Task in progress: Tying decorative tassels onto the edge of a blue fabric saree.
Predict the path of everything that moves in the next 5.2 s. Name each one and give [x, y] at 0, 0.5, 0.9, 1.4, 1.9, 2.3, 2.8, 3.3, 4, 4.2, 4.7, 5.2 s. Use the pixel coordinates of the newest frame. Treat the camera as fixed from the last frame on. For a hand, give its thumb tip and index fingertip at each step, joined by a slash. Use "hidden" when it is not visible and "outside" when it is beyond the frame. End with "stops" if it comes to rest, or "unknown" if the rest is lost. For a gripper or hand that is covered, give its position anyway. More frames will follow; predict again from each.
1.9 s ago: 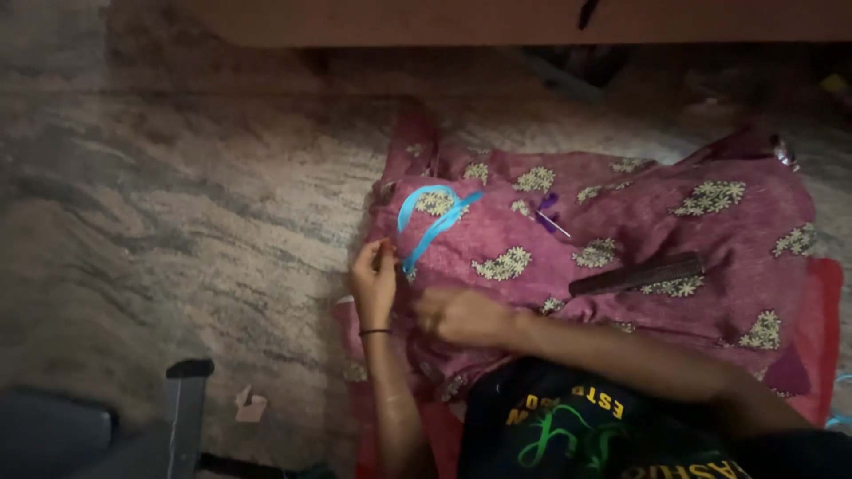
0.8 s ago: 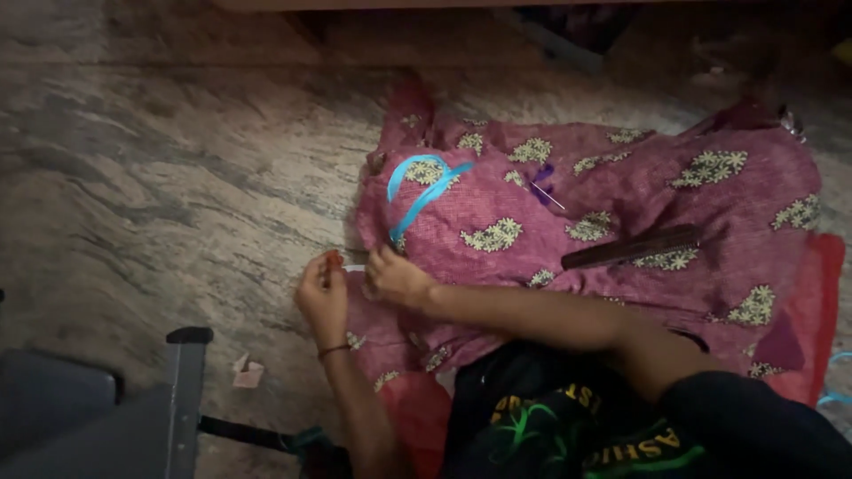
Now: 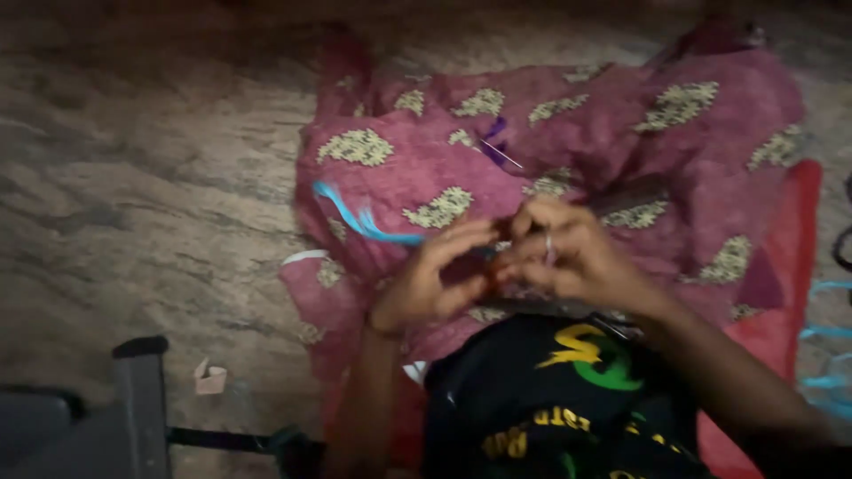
light blue thread bundle with needle: [375, 232] [608, 157] [725, 44] [717, 132] [687, 162] [679, 168] [676, 173] [674, 169] [675, 172] [667, 181] stops
dark brown comb: [615, 202] [566, 237] [660, 233] [707, 199] [806, 137] [730, 152] [767, 144] [808, 136] [794, 127] [758, 130] [760, 145] [626, 225]
left hand: [485, 272]/[497, 229] [605, 81]/[620, 74] outside [644, 193]/[657, 190] [593, 202]/[604, 200] [580, 199]/[591, 198] [570, 201]/[580, 199] [565, 196]/[576, 197] [560, 196]/[572, 198] [561, 197]/[572, 199] [562, 199]/[572, 199] [560, 200]/[568, 190]
right hand: [507, 282]/[499, 270] [597, 228]/[590, 216] [684, 238]/[679, 217] [756, 189]/[749, 164] [798, 169]/[797, 159] [801, 172]/[793, 155] [767, 184]/[761, 158] [790, 163]/[801, 144] [814, 169]/[812, 155] [813, 162]/[809, 145] [793, 176]/[800, 156] [662, 243]/[645, 207]

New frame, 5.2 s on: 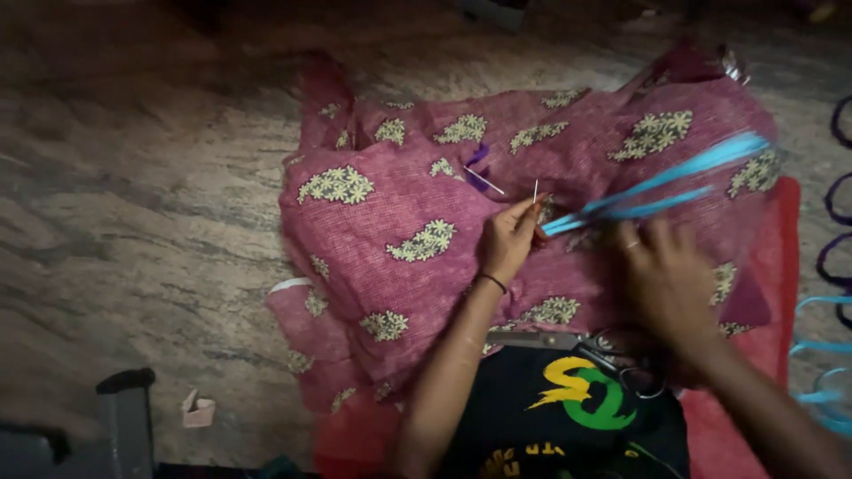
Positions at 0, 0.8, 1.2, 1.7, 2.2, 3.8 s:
light blue thread bundle with needle: [652, 190] [640, 185] [643, 187] [644, 190] [645, 190] [617, 200]
dark brown comb: [606, 233] [705, 191] [735, 185] [707, 191] [745, 170] [683, 174]
right hand: [640, 260]/[622, 222] [720, 227]/[723, 204] [727, 246]/[736, 214] [734, 230]/[754, 206] [748, 224]/[761, 193] [685, 175]/[657, 147]

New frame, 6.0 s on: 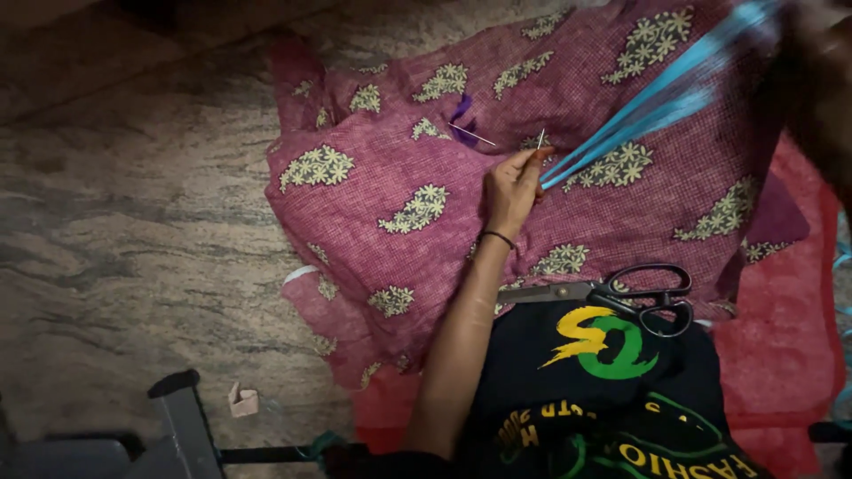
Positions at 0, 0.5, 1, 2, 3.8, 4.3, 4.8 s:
light blue thread bundle with needle: [652, 102] [649, 102] [650, 107] [532, 73] outside outside outside
left hand: [537, 155]/[550, 149] [539, 156]/[550, 151] [539, 151]/[548, 146] outside outside outside outside

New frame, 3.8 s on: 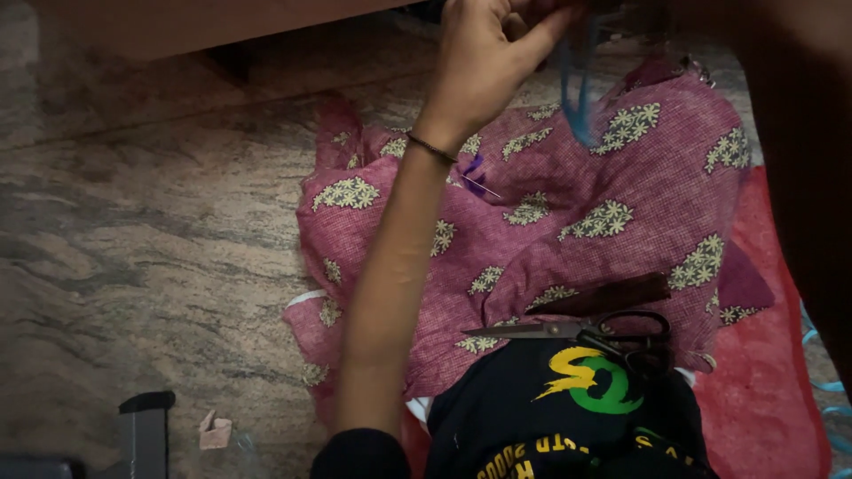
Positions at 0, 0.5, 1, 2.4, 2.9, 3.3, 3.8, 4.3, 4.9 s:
light blue thread bundle with needle: [575, 82] [564, 82] [552, 85] hidden hidden hidden [646, 149] [657, 143] [651, 142]
dark brown comb: [602, 295] [602, 295] [602, 295] [548, 288] [565, 254] [614, 193] [673, 118] [626, 166] [665, 103]
left hand: [564, 11]/[565, 6] [570, 28]/[558, 10] [538, 9]/[538, 16] unknown

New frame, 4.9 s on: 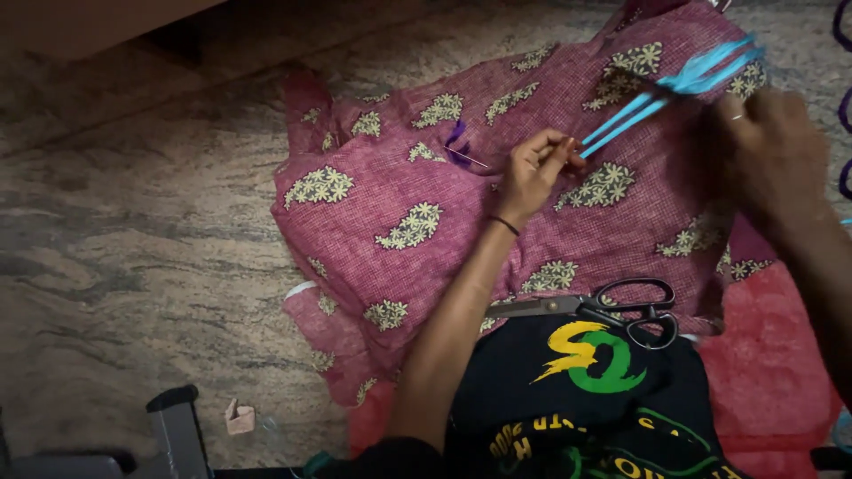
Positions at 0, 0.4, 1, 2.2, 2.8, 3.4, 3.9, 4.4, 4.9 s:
light blue thread bundle with needle: [659, 96] [661, 93] [658, 94] [663, 99] [649, 107] [646, 116] [638, 121] stops
dark brown comb: [666, 92] [638, 101] [667, 97] [774, 22] [621, 102] [745, 71] [729, 69] [693, 62] [731, 66]
left hand: [570, 142]/[579, 146] [575, 148]/[584, 151] [568, 146]/[576, 148] [561, 158]/[570, 161] [553, 170]/[560, 164] [551, 174]/[561, 164] [550, 178]/[560, 169] stops
right hand: [727, 142]/[717, 113] [711, 135]/[706, 110] [703, 126]/[697, 105] [754, 68]/[763, 58] [685, 125]/[675, 107] [728, 89]/[723, 57] [744, 86]/[732, 67] [745, 80]/[741, 69] [702, 101]/[694, 80]

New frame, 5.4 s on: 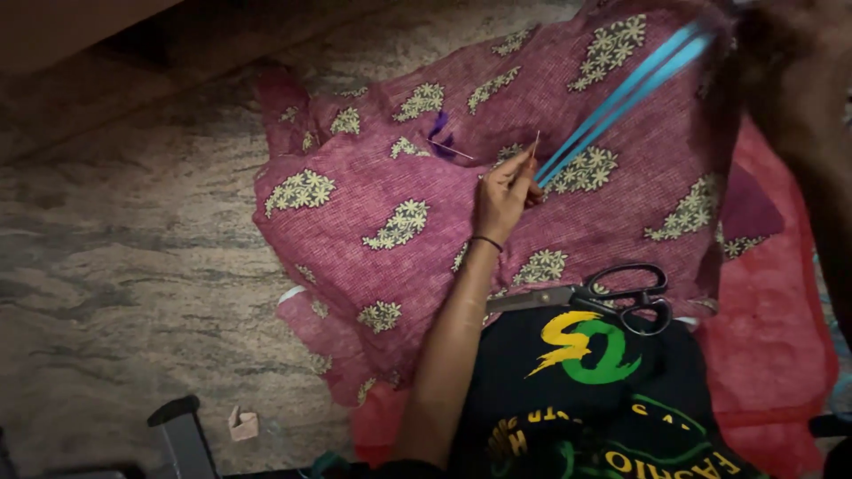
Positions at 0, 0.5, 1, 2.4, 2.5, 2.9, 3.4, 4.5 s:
light blue thread bundle with needle: [626, 100] [622, 99] [622, 101] [668, 70] [540, 101] [459, 115] [554, 98] hidden
dark brown comb: [722, 21] [723, 29] [694, 63] [633, 204] stops
left hand: [534, 165]/[538, 148] [532, 163]/[536, 147] [534, 166]/[536, 149] [525, 97]/[531, 78] [515, 90]/[522, 63] outside outside outside
right hand: [740, 46]/[736, 22] [771, 96]/[760, 68] [733, 122]/[728, 108] [548, 100]/[538, 79] [537, 76]/[533, 59] [537, 32]/[533, 15] [496, 31]/outside [497, 122]/[505, 90]

